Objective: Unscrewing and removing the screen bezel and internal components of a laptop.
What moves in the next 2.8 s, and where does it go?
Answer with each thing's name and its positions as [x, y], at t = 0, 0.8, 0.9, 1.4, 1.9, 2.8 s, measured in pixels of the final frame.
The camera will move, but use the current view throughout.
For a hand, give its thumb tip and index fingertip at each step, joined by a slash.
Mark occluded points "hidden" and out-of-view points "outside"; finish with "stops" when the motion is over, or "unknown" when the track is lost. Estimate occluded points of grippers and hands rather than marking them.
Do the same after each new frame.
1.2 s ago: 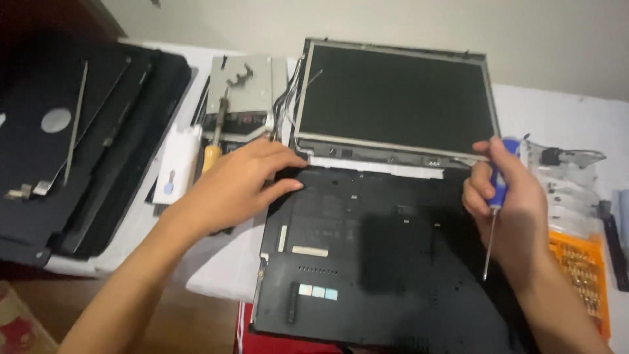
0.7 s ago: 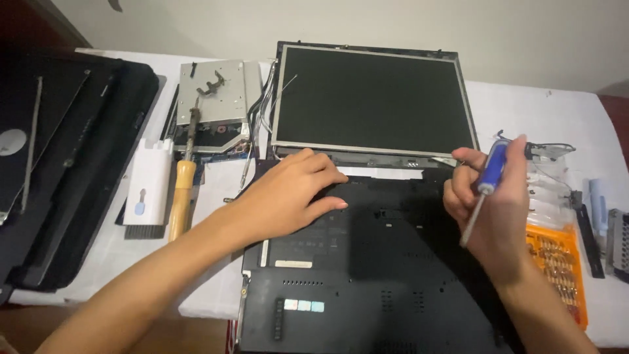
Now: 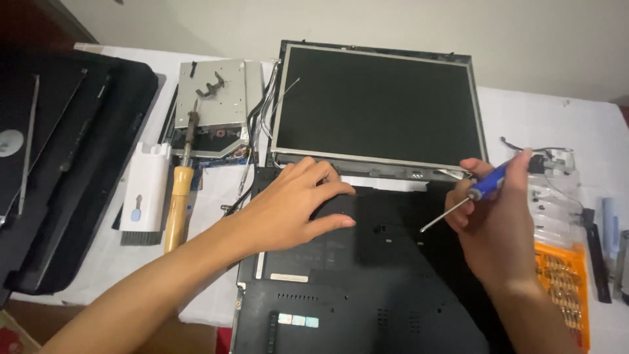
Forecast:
blue-handled screwdriver: [475, 193] [456, 182] [450, 183] [451, 174] [449, 171] outside
left hand: [350, 222]/[351, 195] [289, 170]/[296, 160] [278, 172]/[287, 166] [250, 173]/[263, 175] [255, 166]/[274, 168] [362, 216]/[352, 241]
right hand: [529, 149]/[463, 168] [495, 152]/[454, 163] [482, 156]/[448, 164] [462, 159]/[444, 167] [460, 159]/[442, 164] outside

